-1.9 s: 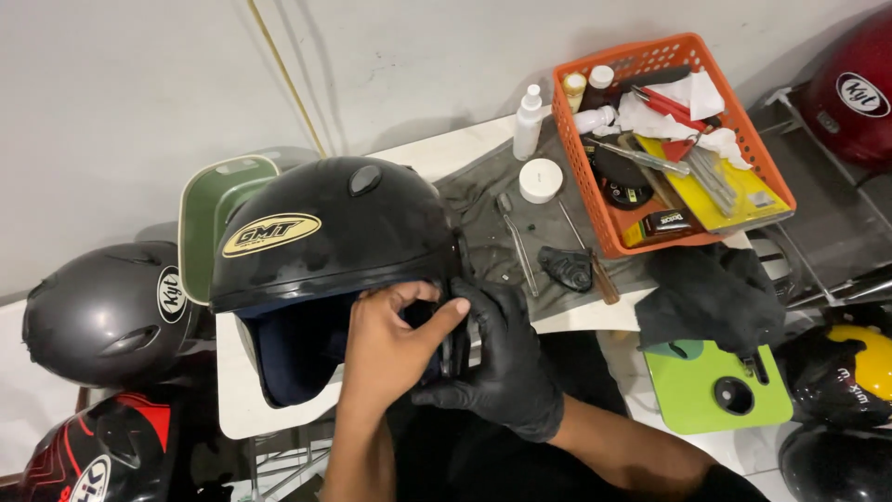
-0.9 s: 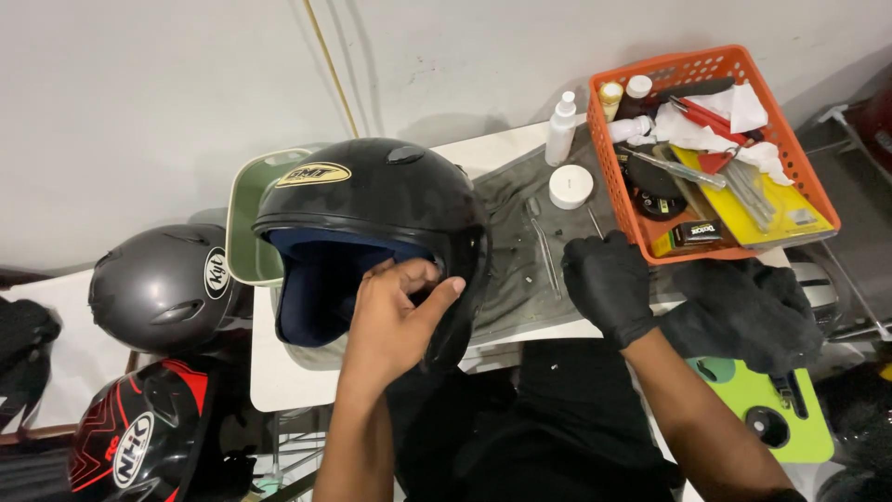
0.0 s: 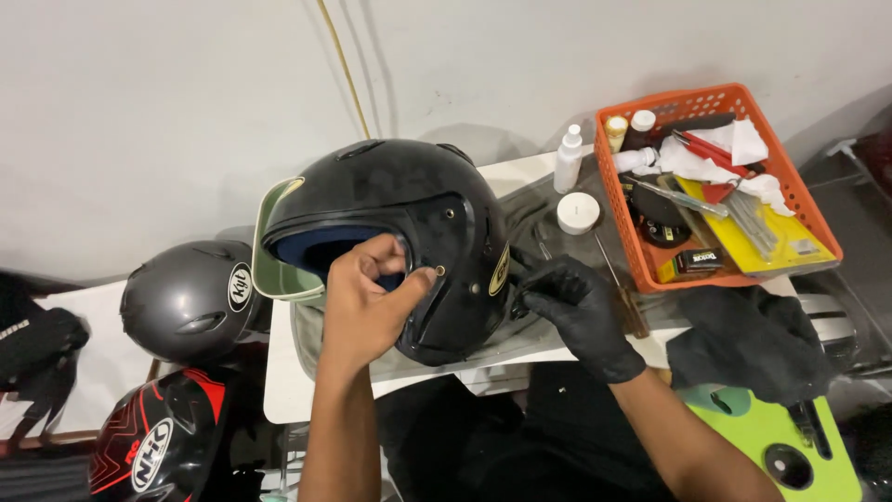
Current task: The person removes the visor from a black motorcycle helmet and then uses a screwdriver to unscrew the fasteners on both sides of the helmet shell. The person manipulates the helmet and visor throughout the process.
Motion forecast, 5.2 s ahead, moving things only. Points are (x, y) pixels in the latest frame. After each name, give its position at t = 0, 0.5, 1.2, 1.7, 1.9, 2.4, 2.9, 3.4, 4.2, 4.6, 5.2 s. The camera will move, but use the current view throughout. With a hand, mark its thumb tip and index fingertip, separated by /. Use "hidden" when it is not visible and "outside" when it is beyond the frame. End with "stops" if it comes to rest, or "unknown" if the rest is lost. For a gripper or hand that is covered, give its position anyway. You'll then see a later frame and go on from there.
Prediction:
black GMT motorcycle helmet: (394, 244) (337, 172) (348, 196) (337, 192) (332, 188) (337, 179) (364, 199) (334, 194) (335, 179) (418, 188) (406, 202)
black plastic visor mounting plate: (523, 300) (500, 265) hidden hidden hidden hidden hidden hidden (475, 319) (522, 304) (533, 292)
left hand: (426, 272)/(412, 284) (422, 210)/(381, 226) (369, 190)/(342, 211) (328, 154)/(312, 174) (320, 141)/(265, 166) (285, 150)/(263, 158) (321, 162)/(310, 166) (255, 151)/(260, 146) (266, 152)/(263, 145) (355, 196)/(357, 175) (324, 202)/(338, 178)
right hand: (518, 294)/(526, 270) (511, 255)/(518, 238) (462, 335)/(448, 307) (477, 341)/(453, 308) (482, 336)/(444, 303) (446, 310)/(443, 269) (417, 305)/(421, 286) (428, 318)/(419, 297) (463, 294)/(457, 262) (499, 282)/(503, 271) (458, 304)/(471, 265)

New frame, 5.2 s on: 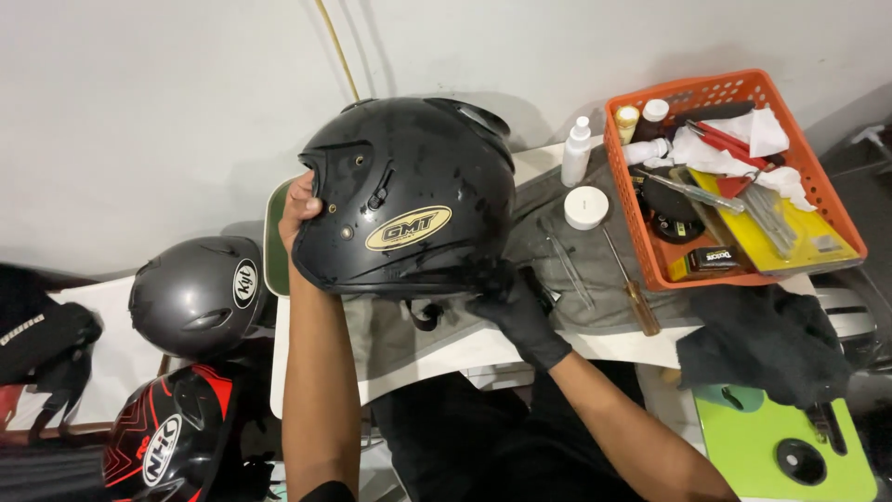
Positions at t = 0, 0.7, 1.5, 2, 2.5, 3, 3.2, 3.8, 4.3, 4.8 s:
black GMT motorcycle helmet: (407, 198) (399, 196) (390, 189) (388, 191) (389, 190) (387, 189) (392, 196) (365, 210) (300, 236) (310, 248)
left hand: (322, 200)/(336, 175) (319, 164)/(326, 167) (334, 140)/(323, 172) (328, 143)/(320, 174) (332, 143)/(323, 173) (321, 138)/(328, 168) (321, 139)/(332, 166) (237, 211)/(268, 226) (204, 250)/(240, 250) (220, 258)/(241, 273)
right hand: (462, 302)/(475, 262) (459, 292)/(465, 272) (457, 273)/(455, 276) (478, 257)/(474, 266) (459, 284)/(463, 287) (472, 272)/(473, 267) (469, 272)/(469, 267) (463, 293)/(473, 263) (432, 281)/(441, 248) (445, 277)/(446, 264)

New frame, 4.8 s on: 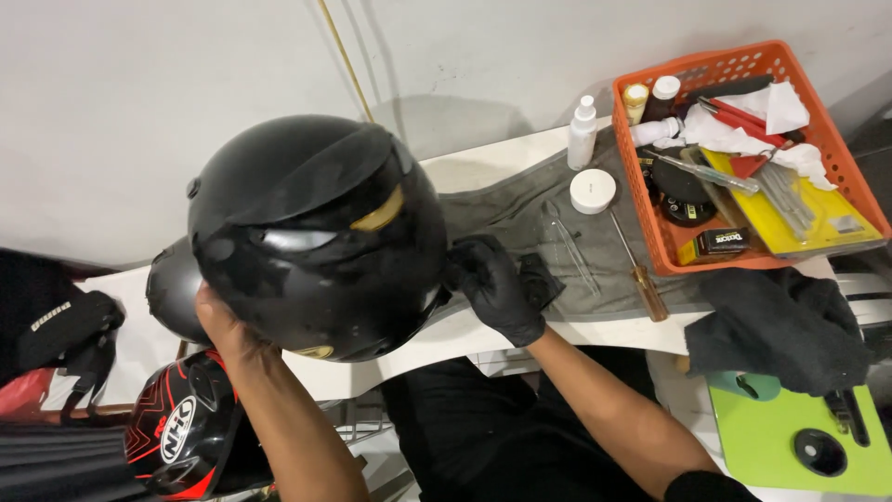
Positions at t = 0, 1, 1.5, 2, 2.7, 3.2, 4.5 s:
black GMT motorcycle helmet: (318, 237) (321, 151) (256, 143) (303, 139) (405, 149) (401, 174) (435, 151)
left hand: (231, 247)/(252, 262) (213, 194)/(209, 240) (101, 179)/(140, 227) (157, 174)/(178, 227) (321, 199)/(322, 204) (381, 239)/(358, 232) (423, 213)/(424, 188)
right hand: (453, 266)/(453, 253) (436, 351)/(427, 305) (411, 317)/(417, 300) (468, 260)/(476, 240) (576, 278)/(576, 252) (606, 321)/(618, 300) (526, 275)/(529, 262)

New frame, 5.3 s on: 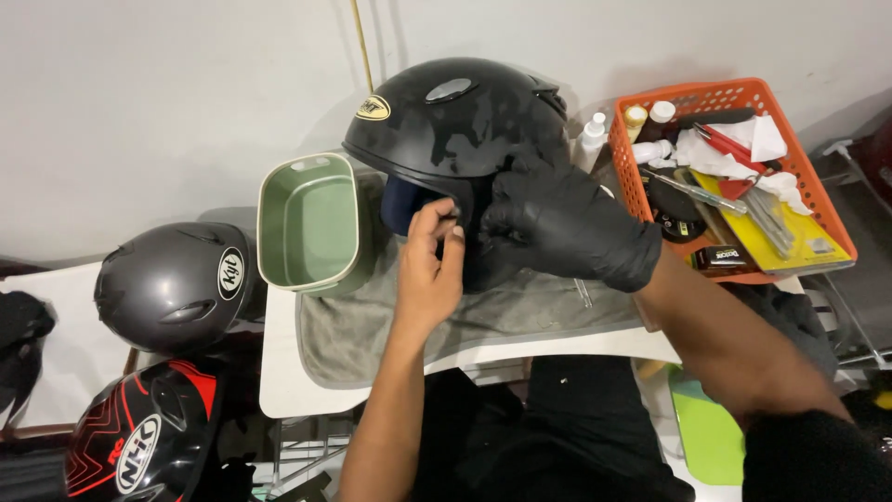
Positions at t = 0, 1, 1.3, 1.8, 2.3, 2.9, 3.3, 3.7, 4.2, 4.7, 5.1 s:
screwdriver with amber handle: (663, 283) (663, 283) (663, 283) (663, 283) (646, 270) (636, 262) (632, 259) (636, 314) (563, 289) (554, 278) (563, 281)
black plastic visor mounting plate: hidden hidden hidden (487, 219) (499, 219) (496, 217) (474, 200) (476, 197) (487, 197) (498, 206) (504, 204)
left hand: (450, 231)/(452, 206) (452, 232)/(455, 209) (449, 232)/(457, 207) (475, 246)/(457, 209) (479, 245)/(458, 216) (481, 246)/(447, 217) (465, 235)/(423, 206) (467, 232)/(426, 206) (472, 234)/(433, 207) (477, 242)/(444, 216) (480, 244)/(452, 219)
right hand: (495, 250)/(494, 230) (488, 225)/(464, 204) (476, 210)/(458, 179) (483, 239)/(489, 181) (489, 240)/(500, 196) (601, 248)/(609, 222) (626, 306)/(632, 272) (653, 337)/(652, 302) (583, 316)/(577, 281) (608, 320)/(564, 280) (573, 311)/(579, 271)

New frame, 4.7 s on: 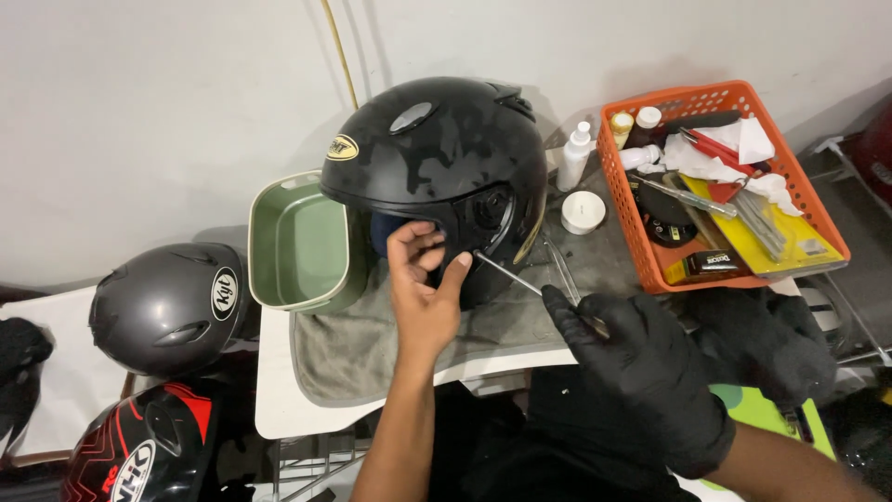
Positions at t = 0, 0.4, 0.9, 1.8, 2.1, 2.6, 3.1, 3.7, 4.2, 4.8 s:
screwdriver with amber handle: (537, 290) (544, 292) (549, 294) (550, 285) (550, 289) (551, 285) (554, 289) (551, 285) (560, 289) (555, 292)
black plastic visor mounting plate: (485, 216) (492, 214) (497, 218) (494, 214) (498, 216) (497, 216) (498, 215) (495, 215) (508, 217) (497, 215)
left hand: (464, 254)/(429, 229) (466, 256)/(437, 231) (468, 258)/(441, 233) (467, 256)/(441, 233) (467, 256)/(441, 233) (470, 258)/(443, 234) (468, 256)/(445, 234) (469, 257)/(446, 235) (477, 257)/(455, 233) (471, 257)/(447, 234)
right hand: (596, 329)/(550, 290) (560, 321)/(565, 281) (589, 323)/(559, 288) (574, 324)/(571, 283) (579, 321)/(568, 288) (574, 313)/(576, 279) (577, 322)/(571, 278) (608, 309)/(563, 282) (577, 315)/(572, 276) (578, 317)/(565, 272)

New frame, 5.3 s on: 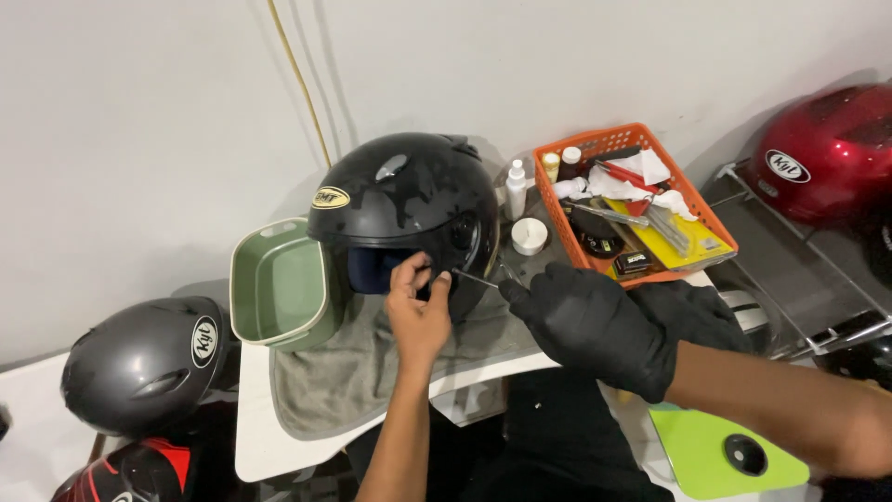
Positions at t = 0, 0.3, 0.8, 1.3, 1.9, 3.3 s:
black GMT motorcycle helmet: (407, 222) (410, 223) (411, 228) (406, 215) (407, 201) (404, 185)
screwdriver with amber handle: (498, 286) (537, 291) (599, 282) (531, 254) (553, 260) (450, 180)
black plastic visor mounting plate: (463, 236) (460, 245) (441, 288) (425, 267) (419, 227) (427, 216)
left hand: (444, 278)/(430, 258) (436, 281)/(422, 259) (424, 298)/(409, 289) (405, 270)/(385, 279) (401, 228)/(381, 242) (421, 225)/(376, 242)
right hand: (522, 314)/(504, 280) (572, 318)/(558, 277) (590, 304)/(593, 299) (528, 269)/(537, 268) (528, 273)/(535, 265) (438, 201)/(440, 174)

